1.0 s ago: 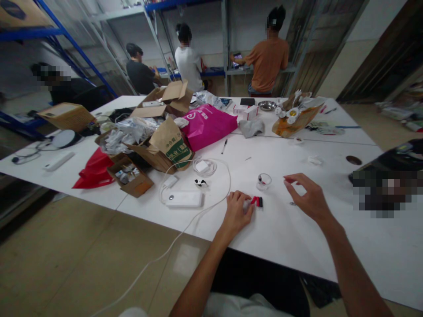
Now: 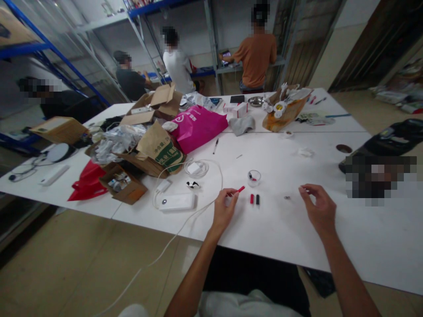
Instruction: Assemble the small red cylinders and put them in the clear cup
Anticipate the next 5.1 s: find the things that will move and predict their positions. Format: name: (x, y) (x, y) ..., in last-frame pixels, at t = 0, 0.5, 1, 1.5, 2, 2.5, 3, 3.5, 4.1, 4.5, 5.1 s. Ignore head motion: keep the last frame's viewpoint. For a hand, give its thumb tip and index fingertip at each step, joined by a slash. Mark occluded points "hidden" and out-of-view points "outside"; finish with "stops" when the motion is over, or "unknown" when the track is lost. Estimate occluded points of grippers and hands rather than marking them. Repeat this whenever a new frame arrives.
small red cylinder: (241, 189) (242, 189) (247, 195) (253, 203) stops
tiny metal part: (301, 188) (299, 189) (273, 201) (264, 205) (261, 206) hidden hidden hidden hidden hidden hidden
left hand: (237, 193)/(237, 193) (238, 194)/(238, 194) (242, 198)/(243, 197) (249, 205)/(248, 203) stops
right hand: (301, 190)/(302, 187) (300, 190)/(302, 187) (274, 203)/(275, 198) (266, 208)/(266, 204) (262, 210)/(262, 207) stops

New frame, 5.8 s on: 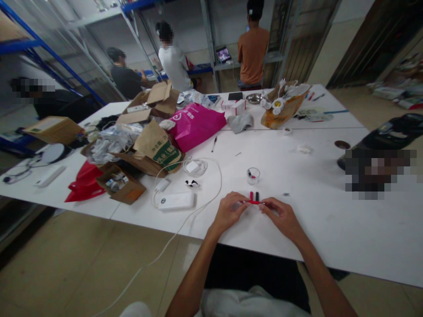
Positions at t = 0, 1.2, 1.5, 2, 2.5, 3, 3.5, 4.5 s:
small red cylinder: (254, 203) (254, 203) (254, 203) (255, 203) (255, 205) (262, 194) (253, 171) (255, 175)
right hand: (260, 207)/(259, 205) (260, 207)/(259, 205) (260, 206)/(260, 207) (261, 206)/(260, 207) (263, 206)/(265, 215) (268, 199)/(268, 199) (256, 171)/(258, 173) (281, 195)/(283, 193)

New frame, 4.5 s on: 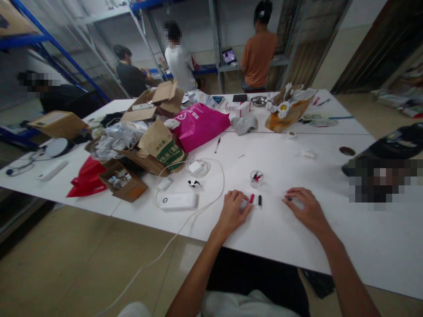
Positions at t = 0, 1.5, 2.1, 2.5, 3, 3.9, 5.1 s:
small red cylinder: (251, 199) (250, 194) (260, 206) (261, 208) stops
tiny metal part: (288, 198) (273, 206) (267, 208) hidden hidden hidden hidden
left hand: (252, 206)/(249, 202) (243, 197)/(245, 195) (253, 208)/(255, 207) (253, 208)/(257, 206) (255, 211)/(255, 208) stops
right hand: (285, 199)/(286, 197) (274, 205)/(276, 202) (267, 213)/(265, 210) (265, 214)/(263, 211) (266, 214)/(262, 209) (266, 214)/(263, 212) (265, 214)/(263, 214)

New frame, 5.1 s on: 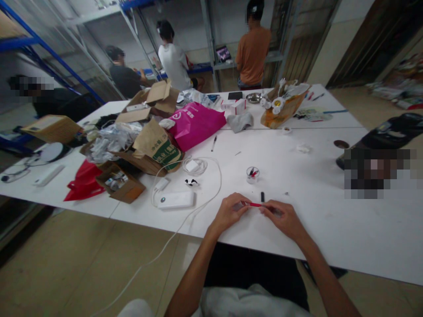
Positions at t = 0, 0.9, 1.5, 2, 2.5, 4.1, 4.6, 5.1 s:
small red cylinder: (255, 205) (256, 203) (255, 204) (256, 203) (255, 205) (255, 169) stops
right hand: (261, 209)/(260, 209) (261, 208)/(260, 206) (261, 208)/(261, 208) (261, 208)/(261, 207) (262, 207)/(262, 212) (258, 170)/(256, 173) (255, 166)/(253, 164) (283, 194)/(288, 188)

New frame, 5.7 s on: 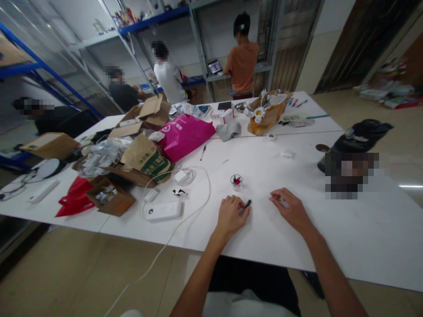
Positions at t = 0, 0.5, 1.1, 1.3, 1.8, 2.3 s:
small black cylinder: (248, 203) (231, 194) (233, 197) (235, 198) (239, 204) (240, 202)
tiny metal part: (272, 196) (272, 193) (267, 194) (266, 195) (247, 204) (248, 202)
left hand: (249, 208)/(244, 209) (229, 199)/(227, 200) (228, 200)/(228, 198) (229, 200)/(229, 198) (232, 206)/(234, 205) (234, 206)/(237, 204)
right hand: (272, 198)/(271, 197) (273, 195)/(273, 192) (264, 197)/(267, 193) (265, 197)/(266, 194) (244, 207)/(246, 204) (246, 204)/(247, 203)

